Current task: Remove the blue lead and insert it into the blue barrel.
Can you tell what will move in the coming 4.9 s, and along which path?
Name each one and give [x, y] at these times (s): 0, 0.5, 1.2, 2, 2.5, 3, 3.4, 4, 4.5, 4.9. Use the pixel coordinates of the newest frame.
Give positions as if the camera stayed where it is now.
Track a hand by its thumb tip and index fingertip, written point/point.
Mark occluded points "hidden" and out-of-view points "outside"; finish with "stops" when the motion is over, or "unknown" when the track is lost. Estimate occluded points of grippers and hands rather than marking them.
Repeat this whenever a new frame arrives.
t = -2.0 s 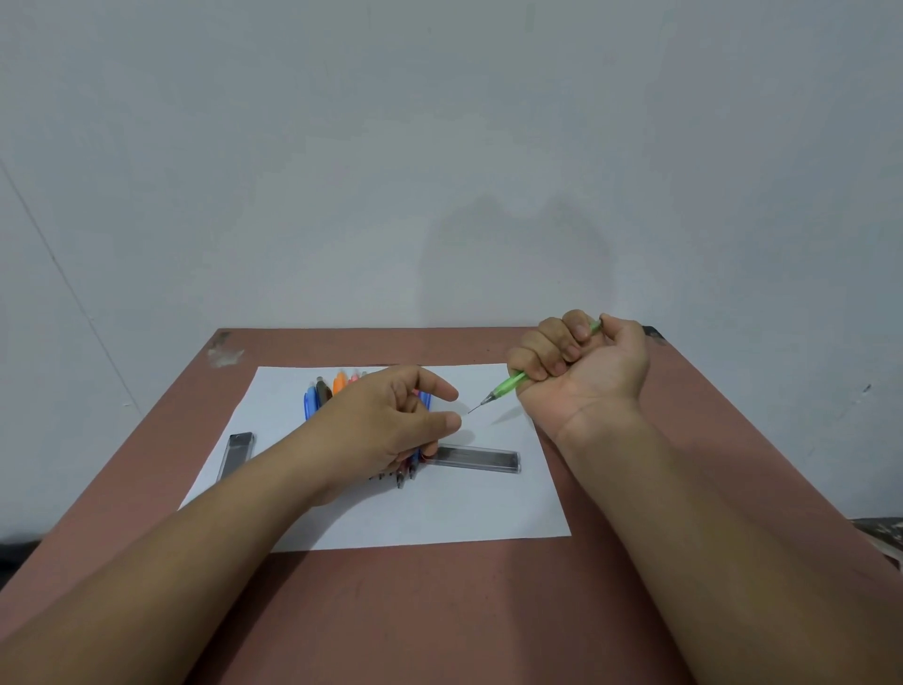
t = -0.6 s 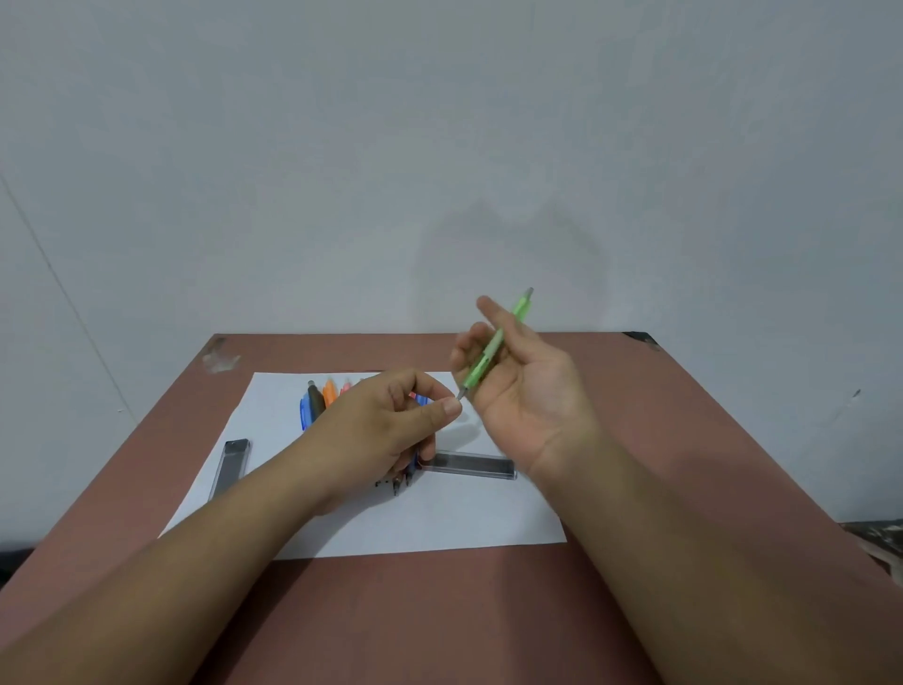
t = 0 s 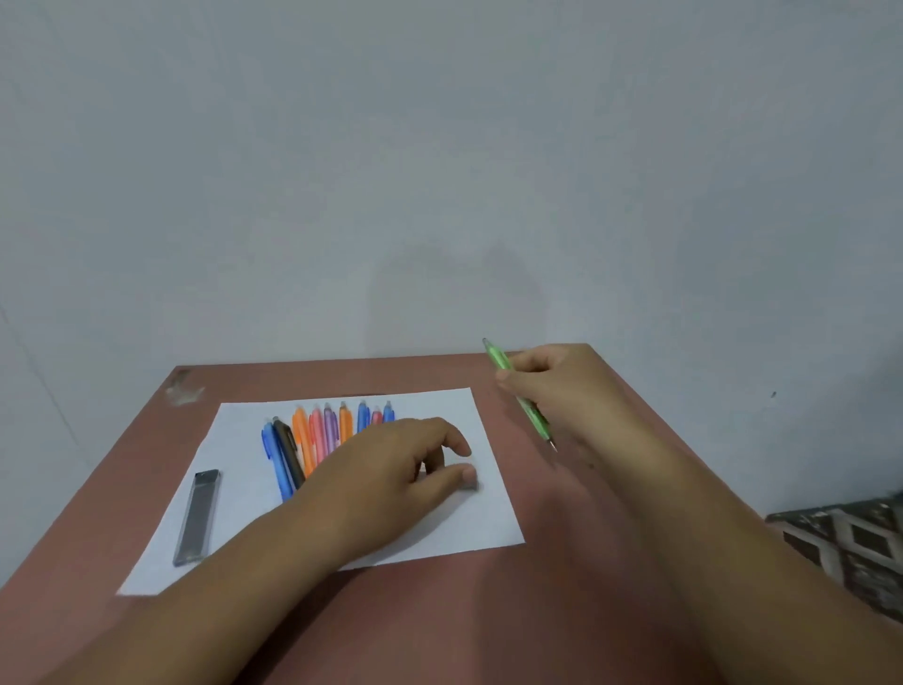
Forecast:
green mechanical pencil: [519, 393] [654, 448] [657, 465] [660, 488] stops
blue mechanical pencil: [389, 414] [389, 414] [389, 414] [389, 414] [389, 414] [377, 452] [357, 375] [340, 405] [342, 410] [349, 411]
lead case with red cap: [434, 480] [434, 480] [434, 480] [458, 474] [475, 473] stops
left hand: [476, 466]/[473, 453] [624, 552]/[602, 465] [460, 517]/[432, 450] [360, 541]/[339, 456] [380, 501]/[354, 437] [383, 459]/[367, 416] [344, 377]/[352, 367] [330, 405]/[340, 401] [330, 410]/[338, 394] [335, 412]/[346, 394]
right hand: [501, 372]/[501, 375] [634, 447]/[638, 440] [594, 438]/[585, 432] [453, 461]/[463, 458] [393, 432]/[381, 409] [432, 413]/[430, 418] [424, 350]/[422, 355] [451, 399]/[432, 400] [443, 414]/[424, 406] [416, 401]/[411, 407]

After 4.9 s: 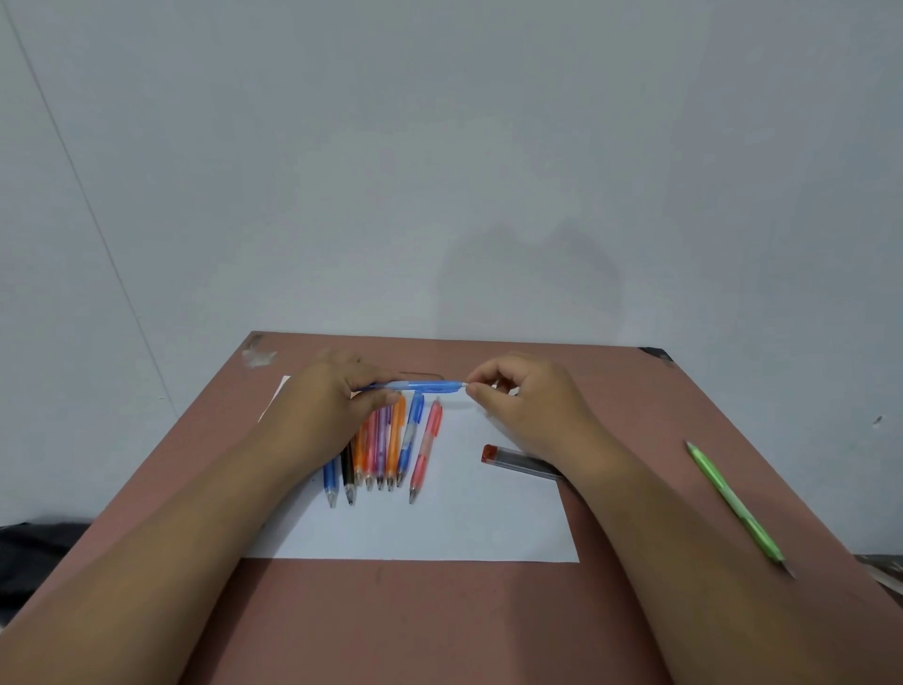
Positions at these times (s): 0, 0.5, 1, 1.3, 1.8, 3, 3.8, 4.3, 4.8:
blue mechanical pencil: [409, 386] [406, 385] [406, 388] [408, 388] [438, 366] [456, 387] stops
lead case with red cap: [525, 463] [525, 463] [525, 463] [525, 463] [525, 463] [528, 464] [470, 431] [456, 418] [487, 380]
tiny white eraser: [464, 384] [479, 408] [492, 429] stops
left hand: [393, 387]/[404, 371] [390, 385]/[398, 370] [392, 387]/[400, 370] [394, 387]/[404, 368] [403, 382]/[396, 333] [406, 389]/[408, 367] [435, 400]/[450, 386] [411, 363]/[437, 371] [408, 355]/[436, 369]
right hand: [472, 384]/[467, 390] [504, 406]/[499, 418] [515, 422]/[513, 427] [486, 382]/[480, 370] [493, 372]/[486, 368] [498, 471]/[511, 443] [448, 424]/[461, 412] [448, 430]/[437, 401] [485, 394]/[462, 365]

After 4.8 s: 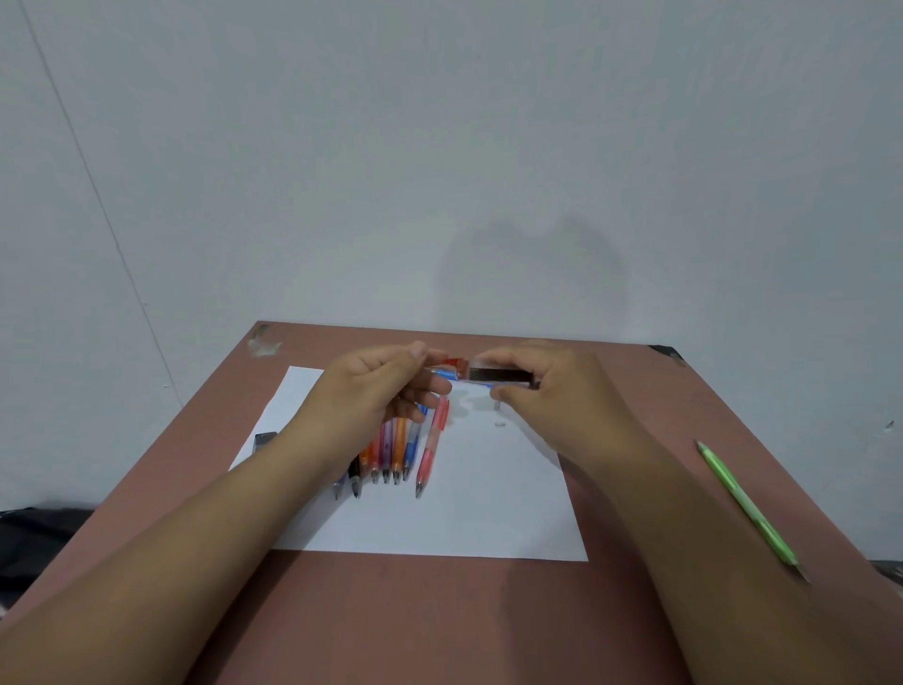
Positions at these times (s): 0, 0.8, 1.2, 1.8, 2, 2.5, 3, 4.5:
lead case with red cap: [497, 374] [485, 363] [471, 361] [465, 355] [471, 368] [468, 355] [491, 353] [502, 399]
thin pencil lead: hidden hidden hidden hidden hidden hidden [446, 363] [396, 346]
left hand: [417, 347]/[444, 362] [389, 319]/[466, 393] [379, 314]/[461, 386] [377, 314]/[460, 386] [374, 313]/[459, 384] [387, 318]/[453, 376] [418, 355]/[422, 367] [376, 325]/[381, 347]
right hand: [494, 389]/[471, 358] [524, 374]/[477, 285] [525, 364]/[430, 302] [526, 362]/[426, 308] [530, 365]/[448, 346] [529, 378]/[449, 298] [516, 365]/[485, 287] [483, 406]/[486, 340]

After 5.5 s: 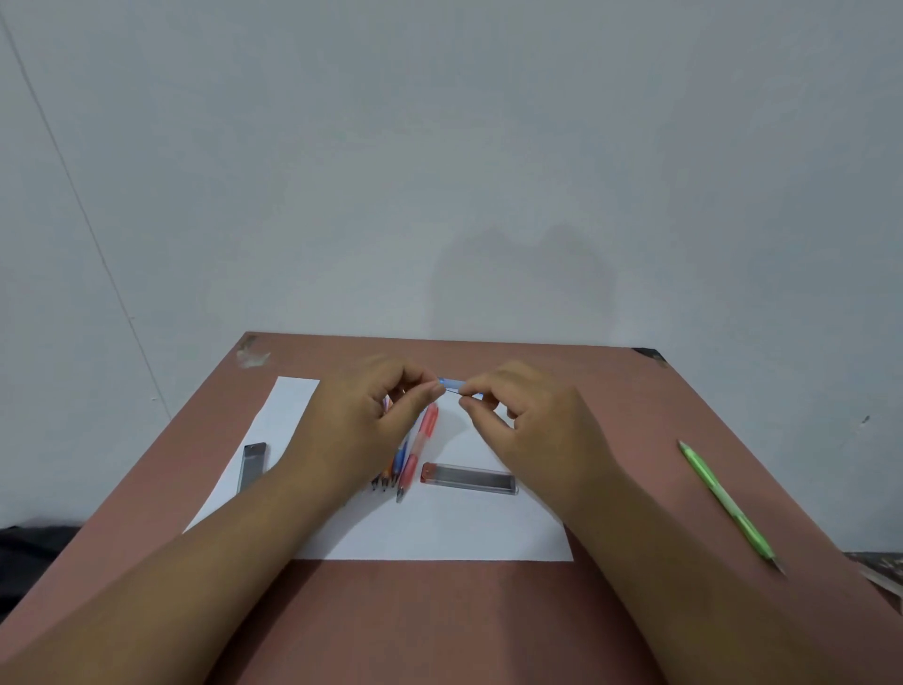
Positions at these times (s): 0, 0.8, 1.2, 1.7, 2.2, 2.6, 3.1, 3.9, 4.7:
blue mechanical pencil: [454, 384] [480, 388] [463, 375] [429, 354] [442, 369] [443, 371] [443, 375] [440, 381] [434, 363]
thin pencil lead: [456, 393] [524, 361] [533, 355] [519, 351] [483, 366] [482, 367] [490, 369] [473, 372] hidden
left hand: [432, 386]/[431, 395] [469, 372]/[477, 368] [445, 366]/[454, 371] [423, 360]/[435, 342] [444, 375]/[461, 361] [444, 377]/[459, 363] [445, 381]/[460, 365] [441, 383]/[459, 366] [436, 370]/[442, 345]
right hand: [470, 395]/[463, 391] [533, 368]/[520, 366] [540, 359]/[530, 357] [519, 360]/[514, 355] [499, 375]/[493, 360] [495, 377]/[488, 364] [496, 377]/[491, 365] [485, 377]/[478, 365] [502, 380]/[492, 363]

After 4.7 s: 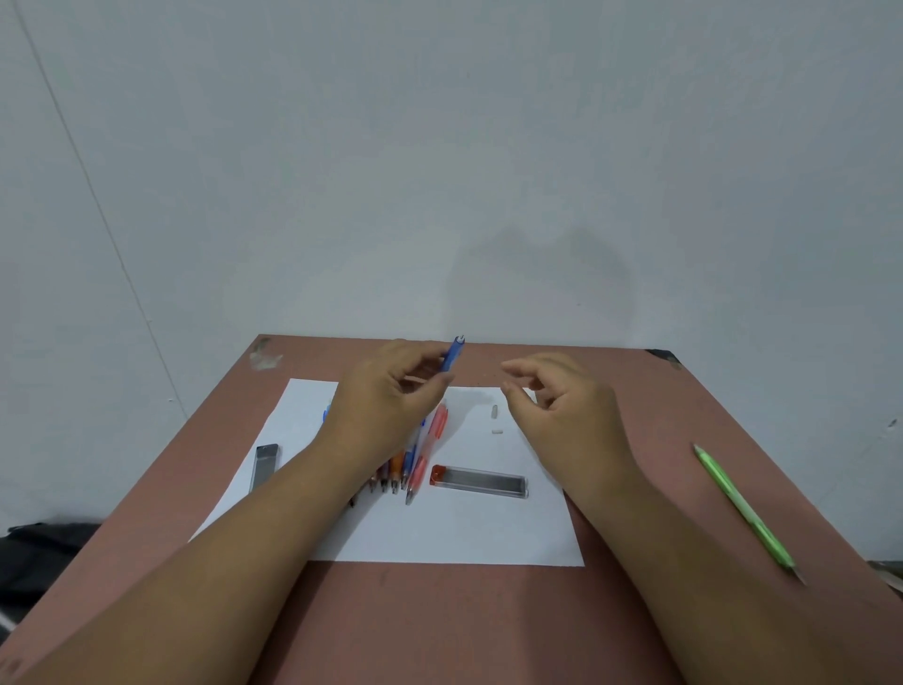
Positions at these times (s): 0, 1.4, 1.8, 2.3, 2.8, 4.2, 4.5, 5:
blue mechanical pencil: [443, 366] [443, 371] [448, 381] [441, 375] [442, 375] [581, 383] [571, 392] [568, 392]
small clear pencil cap: [494, 411] [494, 411] [494, 411] [494, 411] [500, 376] hidden hidden hidden
tiny white eraser: [497, 432] [497, 372] [494, 390] [489, 375] [489, 376] hidden hidden hidden
left hand: [446, 373]/[451, 347] [440, 373]/[452, 356] [437, 384]/[451, 369] [435, 376]/[449, 357] [436, 376]/[447, 359] [471, 364]/[488, 396] [471, 370]/[487, 404] [477, 378]/[494, 411]
right hand: [512, 383]/[501, 365] [515, 377]/[508, 383] [508, 387]/[502, 399] [509, 397]/[498, 379] [505, 373]/[500, 369] [634, 336]/[609, 359] [625, 349]/[617, 378] [623, 352]/[612, 379]

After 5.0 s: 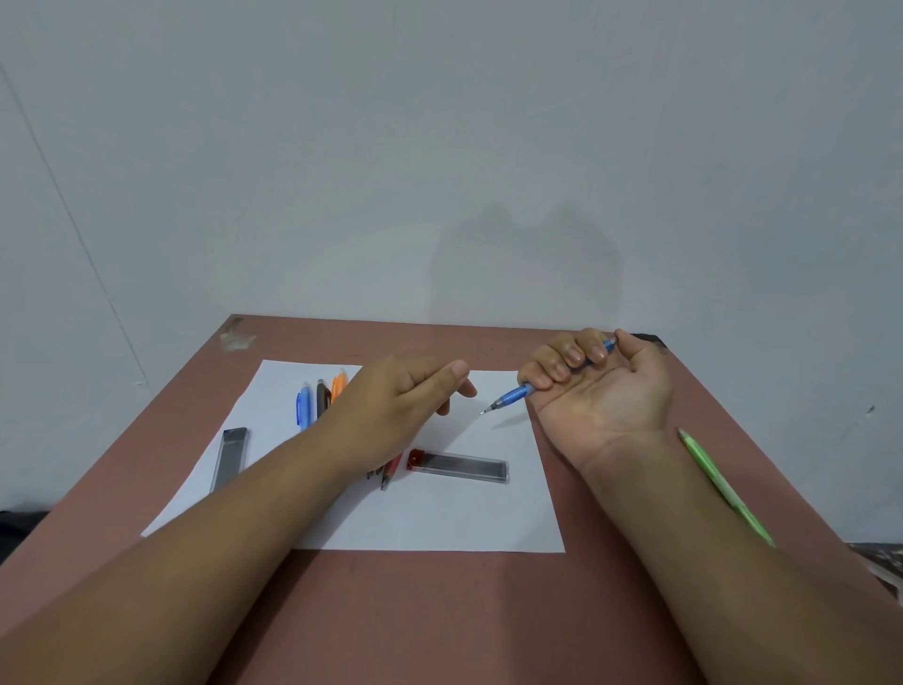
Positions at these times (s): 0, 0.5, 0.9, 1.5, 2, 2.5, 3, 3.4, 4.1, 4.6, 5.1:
left hand: [457, 359]/[475, 394] [456, 358]/[473, 393] [456, 357]/[471, 393] [457, 357]/[472, 393] [457, 359]/[471, 396] [459, 360]/[472, 396] [459, 361]/[472, 398] [459, 361]/[472, 398] [461, 388]/[475, 388] [475, 416]/[473, 373] [472, 420]/[475, 379]

